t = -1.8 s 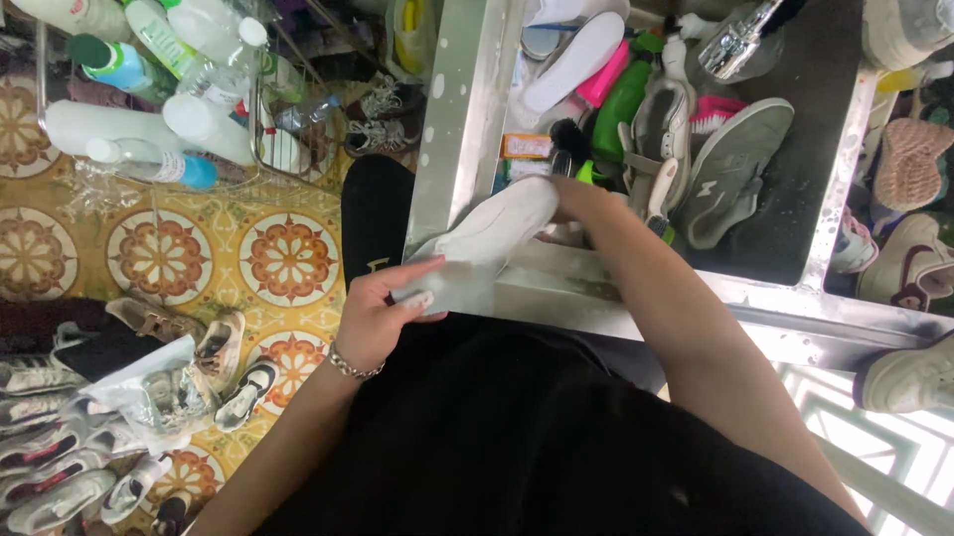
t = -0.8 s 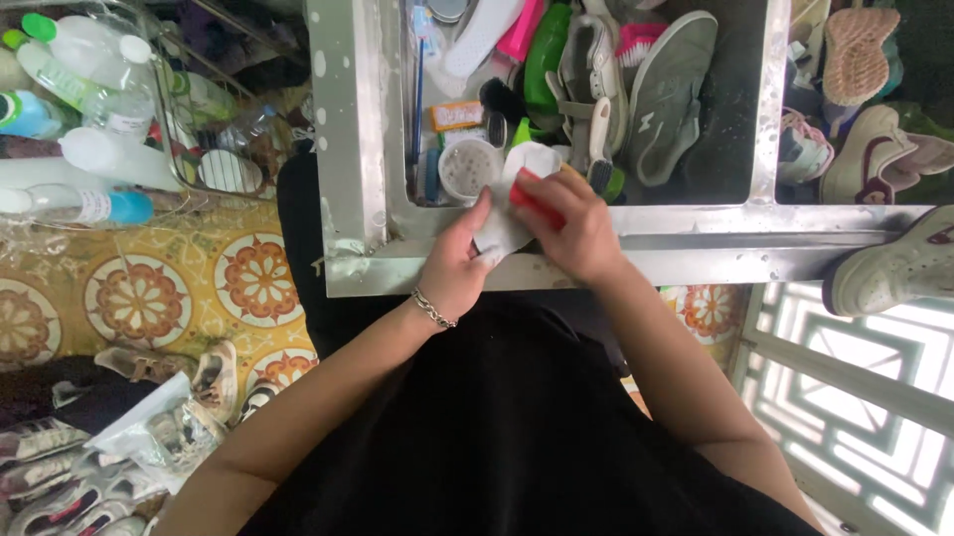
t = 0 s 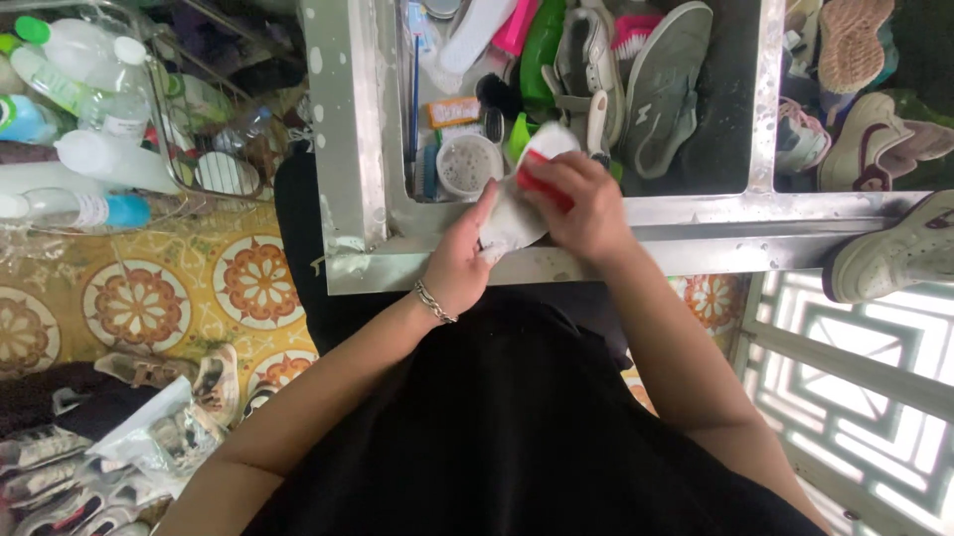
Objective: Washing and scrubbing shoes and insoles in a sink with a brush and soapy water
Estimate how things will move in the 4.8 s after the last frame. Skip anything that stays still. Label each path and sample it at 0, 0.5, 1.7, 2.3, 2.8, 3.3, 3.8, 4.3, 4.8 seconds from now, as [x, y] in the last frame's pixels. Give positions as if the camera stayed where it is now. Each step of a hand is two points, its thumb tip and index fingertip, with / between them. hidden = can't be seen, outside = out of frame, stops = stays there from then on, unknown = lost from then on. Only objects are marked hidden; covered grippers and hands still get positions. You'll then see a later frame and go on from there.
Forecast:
white insole: [522, 197] [521, 212] [534, 219] [525, 227] [511, 174] [508, 203] [534, 202] [508, 216] [460, 195]
small red scrub brush: [544, 182] [554, 173] [563, 187] [562, 176] [590, 183] [608, 152] [591, 179] [665, 154] [574, 174]
left hand: [503, 245]/[495, 178] [509, 227]/[504, 169] [527, 250]/[530, 218] [493, 256]/[477, 233] [500, 237]/[488, 211] [461, 197]/[419, 148] [488, 266]/[524, 219] [444, 260]/[485, 227] [401, 253]/[419, 211]
right hand: [511, 209]/[517, 187] [539, 193]/[557, 142] [559, 161]/[571, 181] [572, 143]/[587, 163] [530, 200]/[557, 156] [573, 198]/[595, 132] [579, 195]/[586, 168] [645, 159]/[666, 133] [499, 31]/[520, 19]

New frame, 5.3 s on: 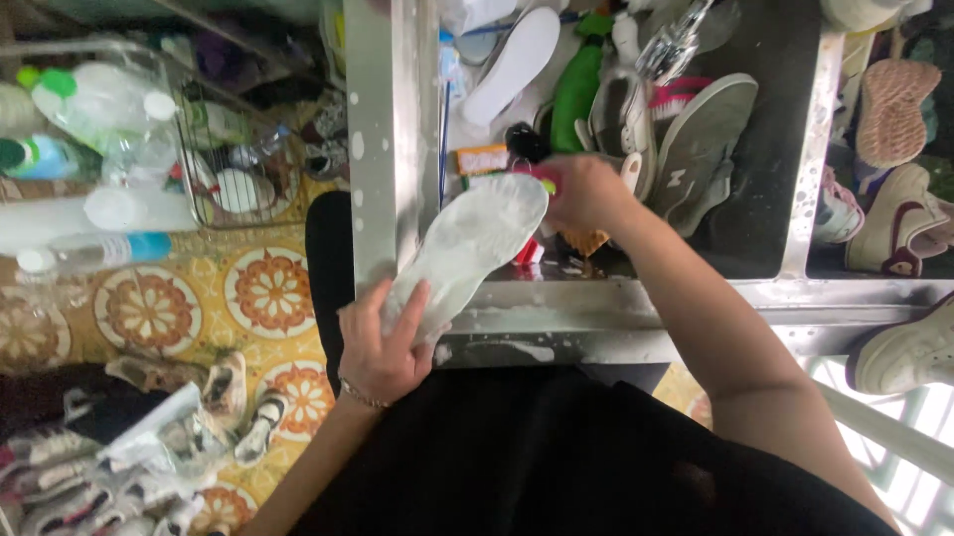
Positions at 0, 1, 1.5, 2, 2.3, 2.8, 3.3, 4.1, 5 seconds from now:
white insole: [467, 249] [622, 303] [634, 297] [647, 294] [638, 294] [648, 297] [645, 295] [660, 294] [670, 280]
pink scrub brush with handle: [540, 179] [735, 309] [721, 313] [760, 309] [726, 311] [734, 303] [732, 286] [775, 327] [656, 316]
left hand: [430, 332]/[428, 284] [566, 343]/[612, 328] [588, 336]/[625, 322] [589, 336]/[626, 320] [588, 336]/[625, 320] [594, 340]/[629, 324] [597, 335]/[624, 324] [604, 333]/[627, 323] [608, 334]/[619, 324]
right hand: [532, 205]/[543, 174] [692, 304]/[730, 282] [677, 316]/[709, 290] [689, 311]/[720, 294] [674, 317]/[707, 299] [679, 309]/[705, 290] [676, 299]/[702, 276] [705, 335]/[729, 313] [638, 319]/[659, 289]

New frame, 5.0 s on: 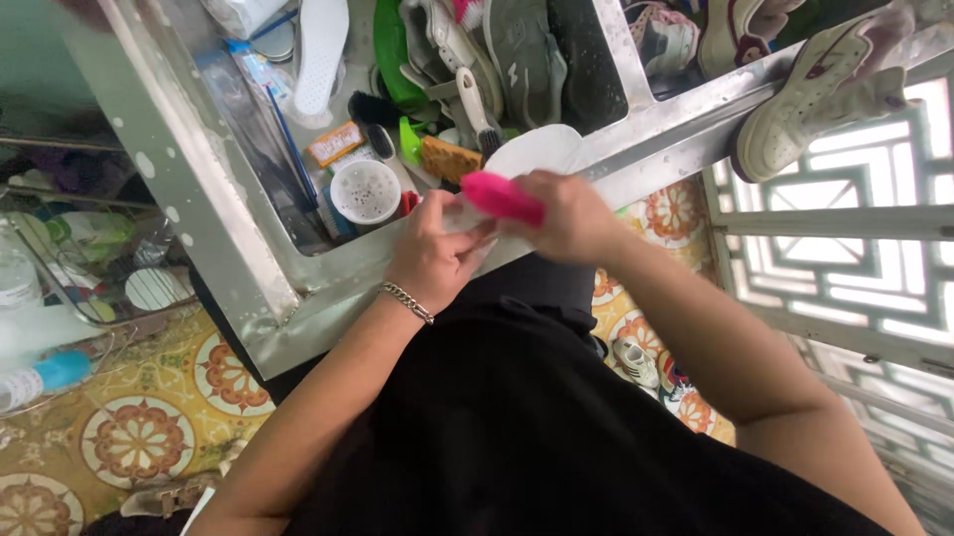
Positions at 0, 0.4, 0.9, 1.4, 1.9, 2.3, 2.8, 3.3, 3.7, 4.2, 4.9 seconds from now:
white insole: [517, 164] [500, 185] [498, 192] [498, 191] [502, 183] [503, 173] [503, 172] [498, 190] [509, 167] [493, 193] [495, 191]
pink scrub brush with handle: [502, 198] [553, 129] [546, 137] [546, 132] [567, 121] [506, 177] [504, 179] [535, 143] [506, 185] [532, 150] [527, 167]
right hand: [518, 216]/[525, 180] [543, 181]/[552, 149] [537, 190]/[539, 157] [537, 175]/[545, 142] [552, 179]/[565, 147] [528, 191]/[533, 165] [526, 191]/[536, 161] [535, 178]/[549, 146] [514, 204]/[523, 175] [540, 179]/[548, 147] [527, 197]/[543, 173]

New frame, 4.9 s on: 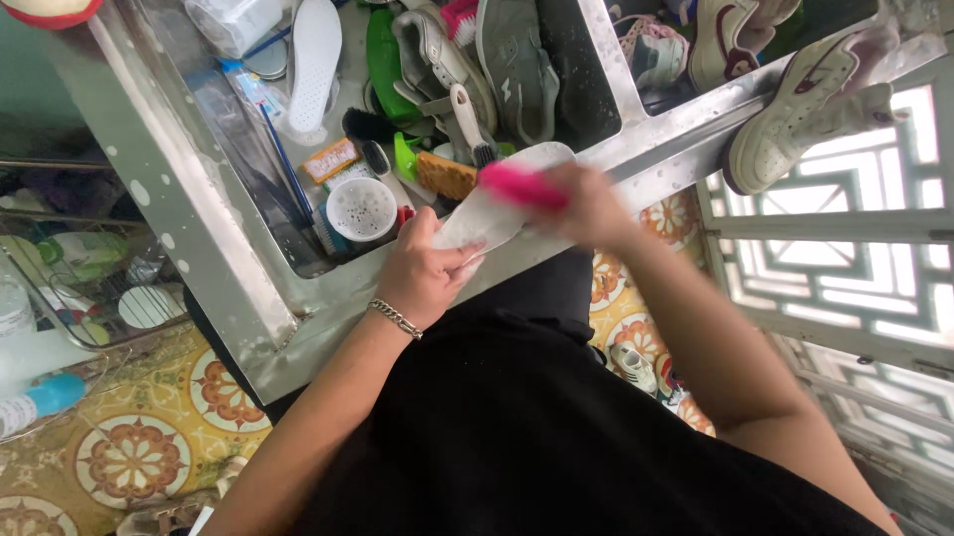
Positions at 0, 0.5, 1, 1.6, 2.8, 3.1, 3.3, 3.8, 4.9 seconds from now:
white insole: [490, 210] [502, 189] [450, 142] [500, 227] [514, 195] [508, 203] [521, 196] stops
pink scrub brush with handle: [522, 186] [501, 216] [560, 165] [524, 152] [564, 161] [549, 180] [593, 147] [601, 151] [589, 161]
left hand: [477, 256]/[483, 247] [476, 258]/[484, 247] [467, 254]/[439, 185] [457, 274]/[466, 208] [513, 252]/[514, 228] [502, 257]/[508, 234] stops
right hand: [522, 216]/[537, 191] [521, 232]/[531, 196] [532, 200]/[565, 157] [538, 223]/[515, 143] [551, 199]/[570, 172] [549, 209]/[561, 180] [572, 190]/[584, 164] [586, 187]/[595, 160] [582, 201]/[591, 173]

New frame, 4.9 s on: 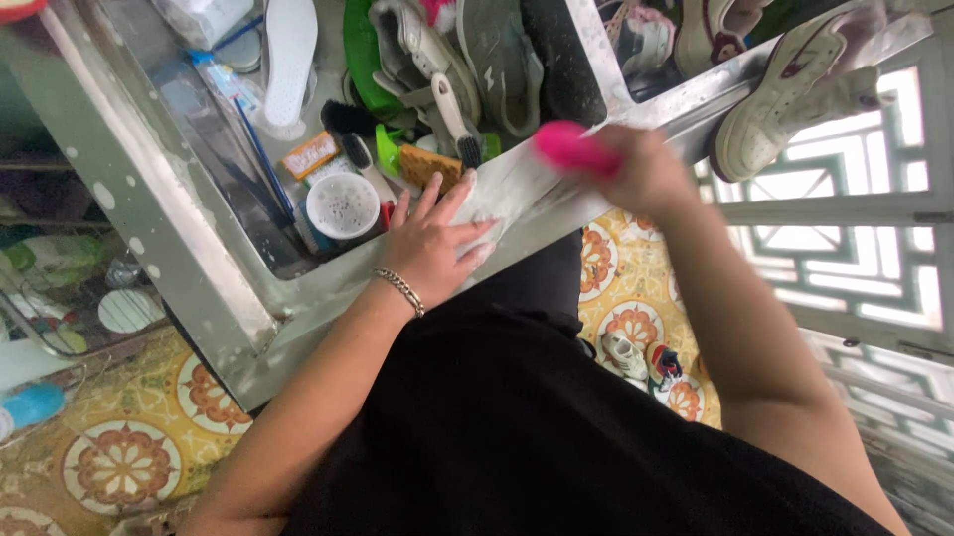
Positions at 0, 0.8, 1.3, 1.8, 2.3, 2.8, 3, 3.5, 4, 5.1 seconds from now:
white insole: [507, 188] [491, 200] [494, 195] [494, 194] [493, 189] [490, 192] [494, 194] [494, 195] [498, 192] [490, 193]
pink scrub brush with handle: [577, 149] [509, 177] [547, 163] [556, 172] [540, 198] [531, 200] [549, 163] [540, 152] [571, 153] [542, 198]
right hand: [571, 190]/[579, 162] [526, 198]/[532, 166] [550, 197]/[563, 170] [561, 200]/[573, 172] [576, 216]/[563, 182] [553, 211]/[560, 186] [555, 193]/[565, 172] [543, 193]/[545, 160] [563, 193]/[574, 166] [550, 213]/[564, 189]

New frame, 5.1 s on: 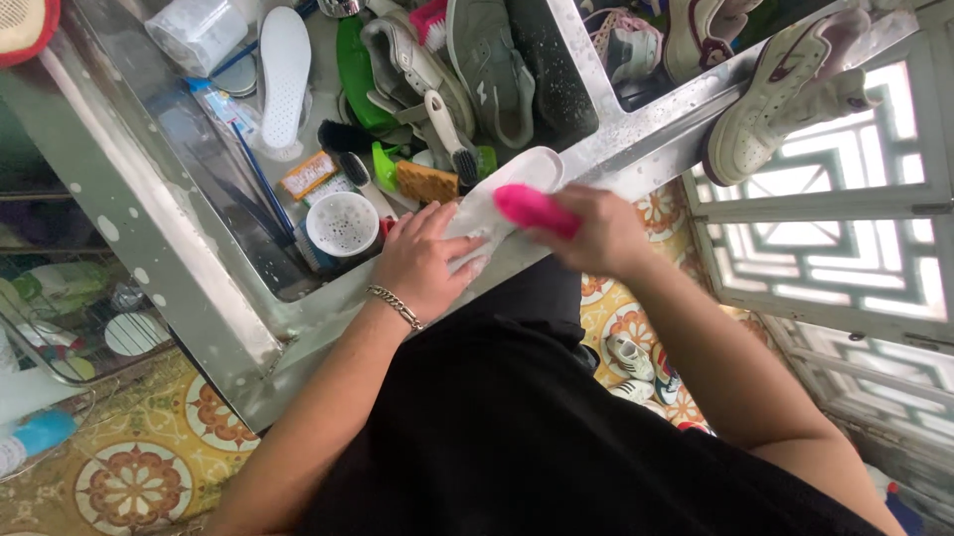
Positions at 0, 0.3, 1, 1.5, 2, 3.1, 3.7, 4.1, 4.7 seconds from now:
white insole: [484, 208] [489, 209] [482, 209] [377, 142] [330, 122] [359, 122] [367, 72] [360, 58] [273, 67]
pink scrub brush with handle: [537, 210] [555, 198] [526, 205] [461, 95] [310, 132] stops
left hand: [482, 263]/[481, 242] [483, 262]/[480, 243] [481, 265]/[480, 246] [390, 190]/[365, 152] [343, 156]/[316, 125] [365, 169]/[350, 139] [339, 104]/[306, 92] [283, 86]/[279, 102] [159, 65]/[194, 67]
right hand: [545, 225]/[557, 201] [548, 225]/[562, 199] [534, 221]/[547, 195] [472, 104]/[473, 59] outside [369, 34]/[353, 62] [412, 7]/[395, 8] [433, 11]/[413, 13] [387, 37]/[382, 39]

